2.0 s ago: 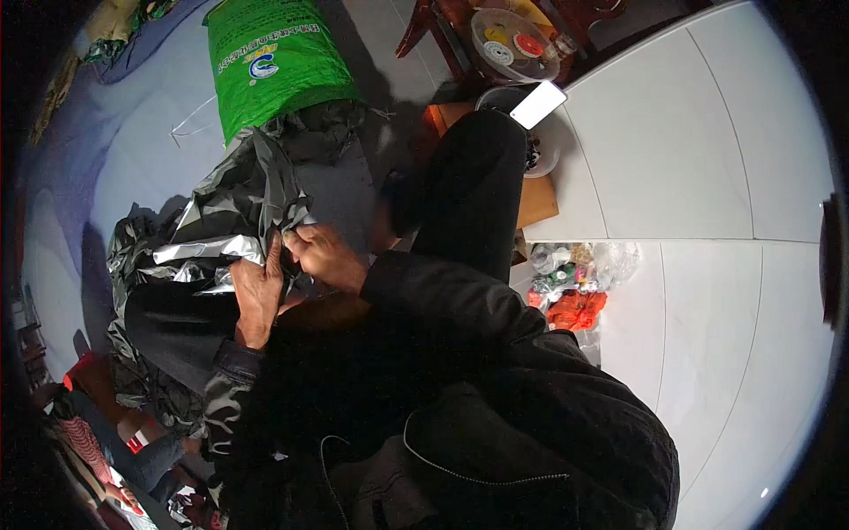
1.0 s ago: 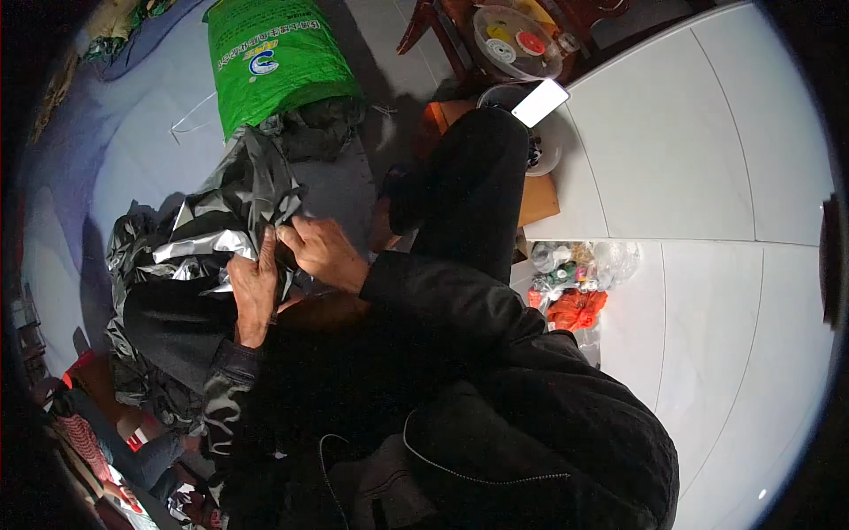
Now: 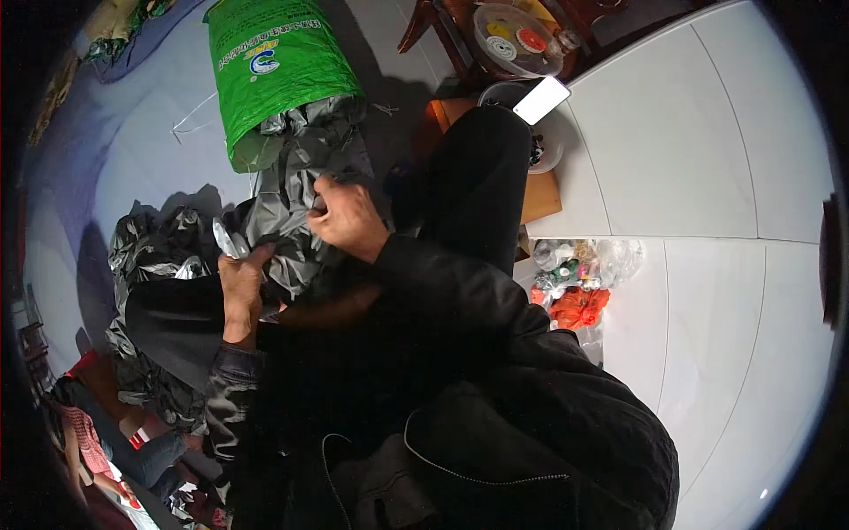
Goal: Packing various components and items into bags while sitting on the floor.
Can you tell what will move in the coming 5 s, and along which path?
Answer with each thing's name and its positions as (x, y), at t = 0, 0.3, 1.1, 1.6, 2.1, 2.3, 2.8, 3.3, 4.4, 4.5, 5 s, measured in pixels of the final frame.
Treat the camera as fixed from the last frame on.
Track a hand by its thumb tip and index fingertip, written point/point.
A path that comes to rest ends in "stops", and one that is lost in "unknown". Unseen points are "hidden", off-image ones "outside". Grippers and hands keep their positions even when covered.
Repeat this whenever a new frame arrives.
gray and silver umbrella canopy: (285, 219) (297, 212) (314, 200) (296, 196) (160, 195) (71, 301) hidden hidden hidden hidden hidden
gray and silver umbrella canopy: hidden hidden hidden hidden (299, 149) (299, 149) (299, 149) (304, 123) (301, 202) stops
left hand: (265, 240)/(263, 230) (227, 253)/(228, 241) (207, 243)/(214, 237) (305, 251)/(280, 217) (140, 226)/(125, 214) (88, 320)/(70, 324) (202, 260)/(196, 247) (288, 258)/(282, 246) (300, 264)/(295, 257) (299, 262)/(294, 258) (307, 261)/(300, 261)
right hand: (313, 211)/(322, 193) (358, 166)/(365, 152) (392, 139)/(402, 126) (346, 187)/(338, 169) (402, 148)/(397, 131) (387, 145)/(381, 132) (360, 171)/(363, 173) (355, 139)/(358, 132) (346, 175)/(342, 166) (352, 167)/(346, 156) (345, 183)/(334, 163)

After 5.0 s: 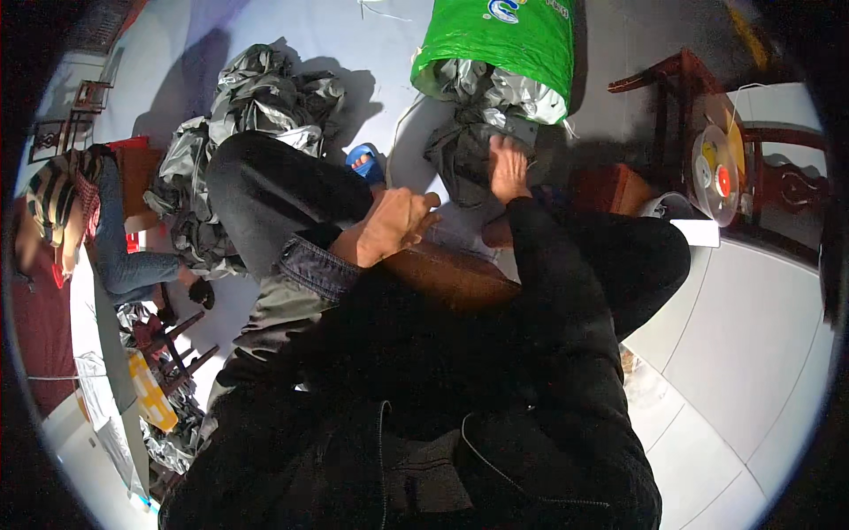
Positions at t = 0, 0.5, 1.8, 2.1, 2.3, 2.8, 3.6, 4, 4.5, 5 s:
gray and silver umbrella canopy: (471, 156) (444, 165) (446, 196) (451, 194) (433, 196) (477, 204) (481, 207) (485, 220) (490, 195) (447, 207)
left hand: (438, 216)/(429, 211) (417, 226)/(414, 222) (400, 143)/(425, 146) (388, 133)/(425, 138) (368, 129)/(397, 128) (407, 165)/(417, 173) (412, 174)/(438, 180) (430, 184)/(452, 190) (422, 192)/(436, 185) (421, 175)/(442, 164)
right hand: (497, 159)/(500, 135) (440, 185)/(442, 176) (498, 148)/(507, 161) (452, 174)/(471, 183) (420, 210)/(447, 214) (453, 173)/(457, 168) (405, 224)/(415, 193) (400, 263)/(408, 229) (430, 266)/(430, 245) (493, 201)/(493, 182)

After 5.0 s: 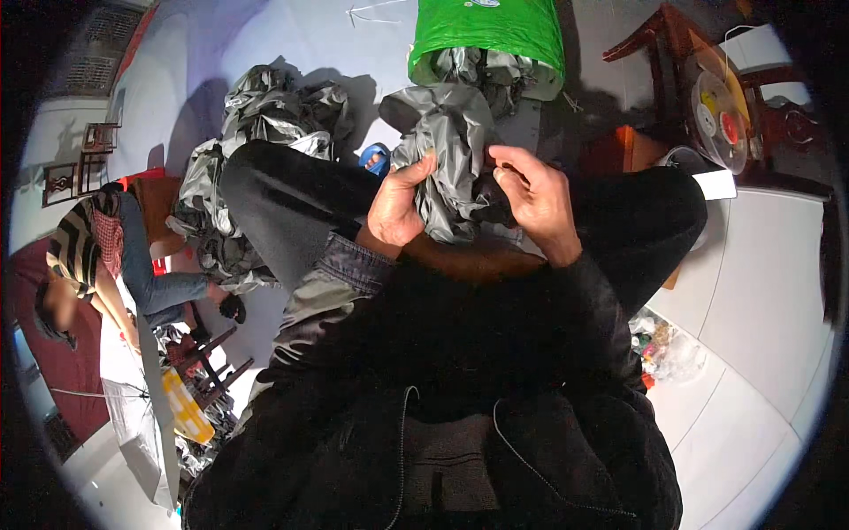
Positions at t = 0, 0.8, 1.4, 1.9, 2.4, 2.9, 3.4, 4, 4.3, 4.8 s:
gray and silver umbrella canopy: (447, 156) (476, 167) (485, 185) (475, 194) (468, 185) (467, 191) (462, 183) stops
left hand: (430, 154)/(449, 143) (444, 148)/(457, 145) (474, 197)/(478, 186) (454, 181)/(470, 181) (454, 189)/(456, 174) (457, 182)/(470, 179) (461, 181)/(461, 173) (462, 183)/(462, 169) (474, 200)/(475, 182) (465, 198)/(463, 175)
right hand: (503, 170)/(499, 152) (539, 150)/(534, 143) (536, 154)/(538, 151) (515, 155)/(523, 153) (514, 159)/(520, 158) (503, 163)/(512, 162) (494, 160)/(505, 160) (476, 172)/(483, 176) (483, 169)/(490, 175) (477, 169)/(492, 179)

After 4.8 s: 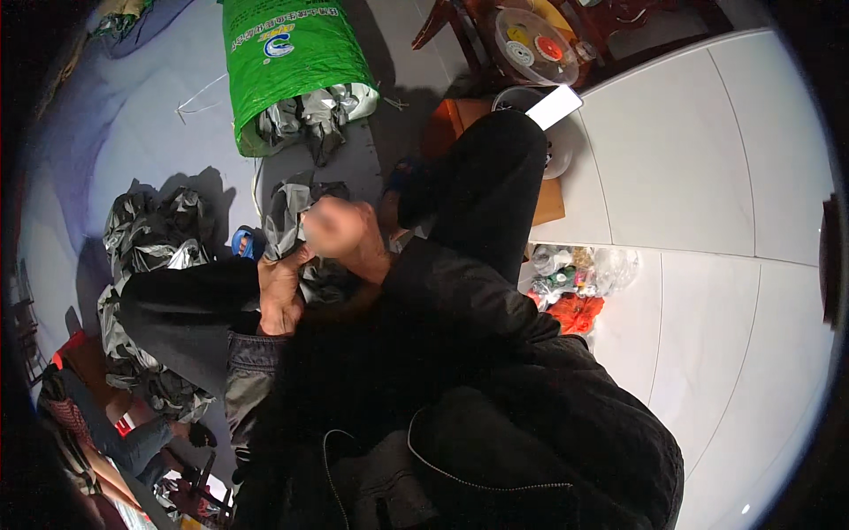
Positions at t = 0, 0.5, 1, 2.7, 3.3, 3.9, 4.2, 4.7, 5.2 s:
gray and silver umbrella canopy: (299, 236) (299, 235) (300, 230) (324, 242) (314, 238) (292, 242) (294, 237) (279, 238) (283, 239)
small metal fitting: hidden hidden hidden hidden hidden (324, 202) (325, 233) (316, 241) (313, 239)
left hand: (313, 247)/(304, 227) (304, 243)/(300, 222) (308, 238)/(322, 219) (305, 240)/(309, 224) (292, 236)/(301, 220) (275, 233)/(290, 215) (279, 229)/(292, 213) (279, 230)/(292, 215) (287, 233)/(294, 220)
right hand: (307, 218)/(326, 220) (307, 213)/(324, 217) (315, 207)/(329, 221) (519, 147)/(520, 148) (531, 145)/(533, 146) (347, 191)/(348, 186) (333, 230)/(335, 223) (323, 239)/(327, 232) (325, 236)/(327, 233)

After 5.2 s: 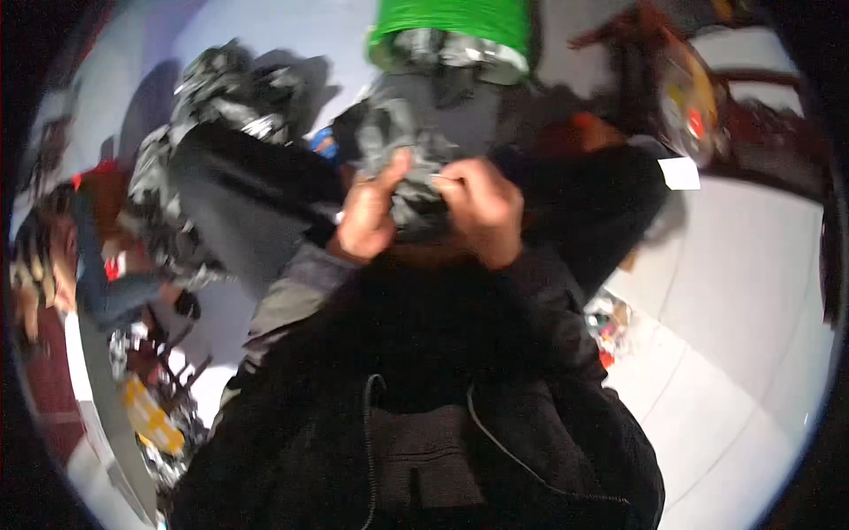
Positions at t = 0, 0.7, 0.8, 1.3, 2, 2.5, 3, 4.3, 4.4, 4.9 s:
gray and silver umbrella canopy: (401, 159) (408, 164) (409, 167) (419, 165) (414, 162) (416, 161) (421, 165) (422, 162) (422, 160) (456, 169)
left hand: (407, 156)/(416, 146) (409, 167)/(415, 154) (418, 174)/(424, 163) (430, 201)/(436, 186) (424, 196)/(423, 191) (431, 192)/(428, 178) (431, 199)/(432, 181) (431, 197)/(432, 181) (433, 198)/(434, 184) (403, 226)/(416, 214)
right hand: (449, 179)/(454, 178) (432, 182)/(446, 161) (431, 187)/(443, 166) (432, 194)/(441, 191) (424, 191)/(434, 194) (429, 188)/(440, 191) (435, 187)/(449, 184) (443, 181)/(456, 177) (449, 176)/(457, 174) (407, 193)/(406, 184)

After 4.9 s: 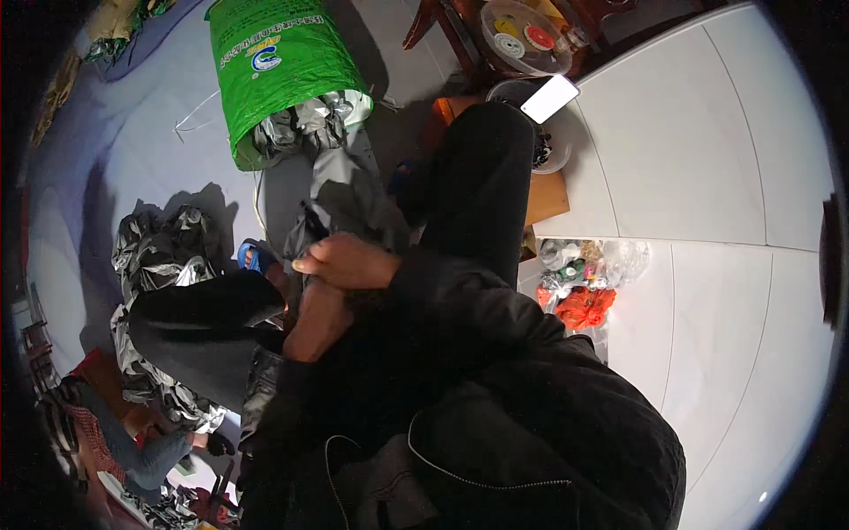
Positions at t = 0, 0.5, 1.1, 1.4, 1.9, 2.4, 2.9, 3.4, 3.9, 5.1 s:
gray and silver umbrella canopy: (342, 225) (337, 246) (338, 246) (336, 245) (338, 244) (335, 246) (326, 264) (346, 242) (337, 246) (339, 249)
left hand: (331, 296)/(334, 280) (295, 285)/(303, 255) (285, 285)/(293, 254) (292, 278)/(296, 257) (290, 280)/(290, 259) (287, 281)/(294, 252) (315, 283)/(318, 260) (321, 285)/(329, 258) (312, 296)/(317, 261) (316, 284)/(318, 261)
right hand: (309, 271)/(306, 263) (314, 275)/(325, 274) (306, 273)/(319, 272) (307, 268)/(325, 268) (306, 270)/(323, 268) (307, 269)/(323, 267) (345, 225)/(351, 222) (563, 46)/(567, 44) (569, 43)/(570, 53) (514, 49)/(525, 45)

